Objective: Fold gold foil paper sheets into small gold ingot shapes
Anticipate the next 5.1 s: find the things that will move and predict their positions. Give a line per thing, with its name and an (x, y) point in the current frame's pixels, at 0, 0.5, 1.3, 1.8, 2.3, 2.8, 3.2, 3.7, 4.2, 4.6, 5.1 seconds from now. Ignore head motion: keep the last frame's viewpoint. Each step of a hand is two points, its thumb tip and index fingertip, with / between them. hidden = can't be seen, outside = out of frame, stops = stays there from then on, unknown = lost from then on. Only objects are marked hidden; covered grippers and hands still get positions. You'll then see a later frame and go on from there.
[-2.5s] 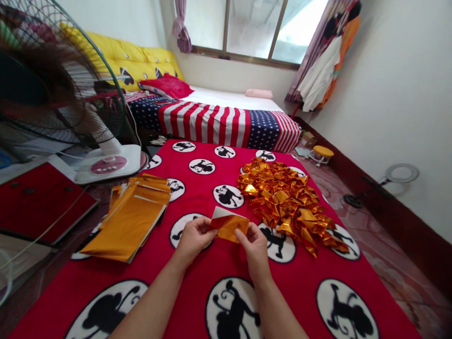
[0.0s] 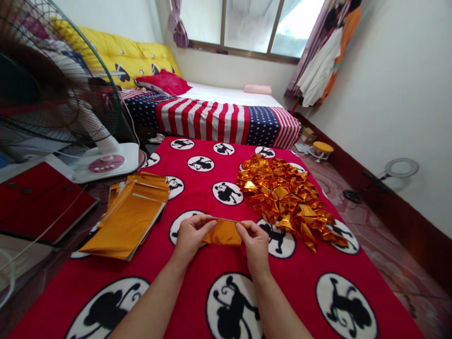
left hand: (217, 223)/(215, 220) (217, 222)/(215, 220) (217, 222)/(215, 221) (217, 222)/(215, 221) (214, 223)/(214, 225) (213, 225)/(210, 227) (215, 229)/(217, 229) (214, 246)/(218, 230) (213, 243)/(218, 229) (209, 236)/(212, 222) (211, 245)/(218, 230)
right hand: (238, 224)/(238, 229) (238, 225)/(237, 229) (238, 225)/(237, 230) (238, 225)/(237, 231) (237, 227)/(237, 235) (236, 229)/(236, 232) (236, 231)/(229, 232) (223, 243)/(229, 232) (240, 247)/(235, 235) (176, 252)/(203, 217) (214, 270)/(227, 234)

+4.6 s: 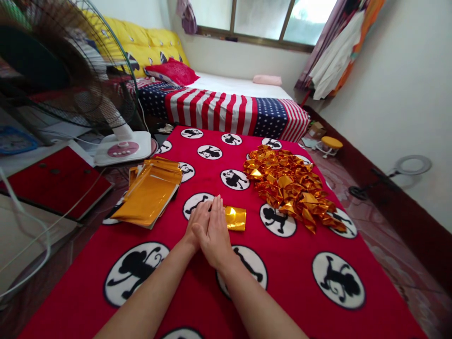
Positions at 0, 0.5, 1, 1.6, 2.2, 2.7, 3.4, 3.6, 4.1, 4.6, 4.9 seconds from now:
left hand: (218, 215)/(221, 203) (220, 222)/(226, 210) (260, 231)/(258, 209) (228, 218)/(228, 201) unknown
right hand: (191, 223)/(214, 197) (222, 242)/(234, 213) (226, 241)/(227, 217) (228, 239)/(236, 214) (200, 213)/(215, 193) (235, 229)/(238, 209) (237, 231)/(239, 209) (241, 234)/(240, 211) (237, 219)/(233, 216) (232, 219)/(230, 221) (237, 218)/(235, 220)

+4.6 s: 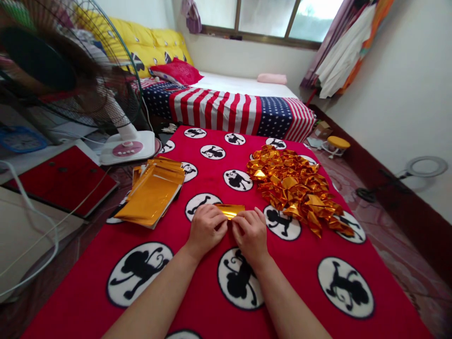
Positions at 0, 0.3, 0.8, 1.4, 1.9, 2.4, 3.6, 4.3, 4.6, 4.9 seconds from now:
gold foil paper sheet with white back: (230, 212) (229, 211) (248, 207) (228, 206) (221, 201) (235, 204) (225, 214) (225, 210) (225, 211) (233, 214)
left hand: (227, 220)/(229, 222) (221, 217)/(224, 219) (206, 205)/(210, 205) (226, 216)/(227, 216) (222, 213)/(221, 212) (221, 212)/(220, 210) (216, 208)/(221, 204) (204, 212)/(215, 206) (215, 221)/(223, 218) (220, 224)/(234, 221)
right hand: (235, 221)/(232, 223) (240, 220)/(238, 223) (258, 214)/(255, 214) (240, 214)/(239, 212) (228, 219)/(237, 203) (251, 211)/(257, 203) (251, 219)/(247, 204) (247, 231)/(232, 221) (246, 228)/(233, 222) (258, 231)/(243, 222)

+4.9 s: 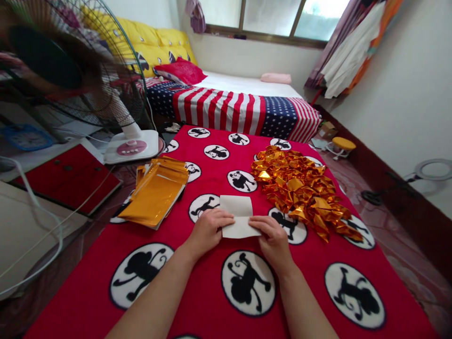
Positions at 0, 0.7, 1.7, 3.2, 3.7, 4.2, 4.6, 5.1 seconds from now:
left hand: (223, 226)/(238, 223) (229, 223)/(229, 223) (223, 219)/(221, 225) (221, 219)/(220, 219) (221, 219)/(227, 221) (233, 222)/(226, 221) (228, 221)/(226, 220) (231, 224)/(226, 220)
right hand: (262, 233)/(247, 224) (248, 223)/(249, 228) (254, 222)/(255, 227) (256, 222)/(255, 226) (254, 222)/(250, 221) (239, 216)/(251, 219) (250, 217)/(253, 220) (238, 221)/(251, 218)

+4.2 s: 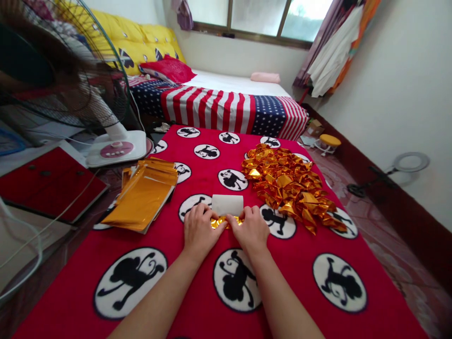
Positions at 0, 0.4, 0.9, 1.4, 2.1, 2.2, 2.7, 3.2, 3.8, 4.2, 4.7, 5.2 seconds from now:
left hand: (224, 221)/(217, 220) (219, 220)/(217, 219) (222, 223)/(217, 219) (221, 224)/(217, 219) (219, 222)/(218, 220) (220, 222)/(218, 220) (218, 222)/(217, 219) (219, 221)/(217, 219) (228, 229)/(238, 224) (224, 220)/(228, 219) (215, 213)/(216, 220) (213, 214)/(213, 218)
right hand: (230, 215)/(242, 216) (241, 215)/(244, 218) (230, 219)/(242, 216) (233, 224)/(243, 216) (245, 223)/(243, 217) (246, 221)/(244, 218) (222, 234)/(222, 214) (215, 246)/(223, 217) (226, 239)/(232, 216) unknown

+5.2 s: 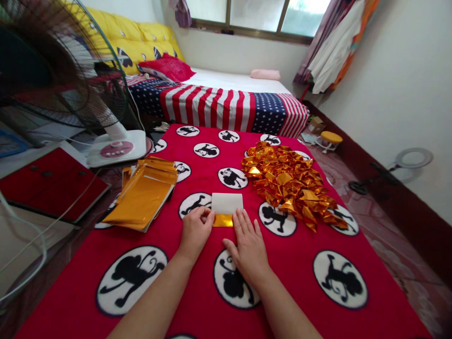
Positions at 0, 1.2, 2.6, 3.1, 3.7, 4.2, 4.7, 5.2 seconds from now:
left hand: (213, 212)/(213, 216) (220, 219)/(218, 221) stops

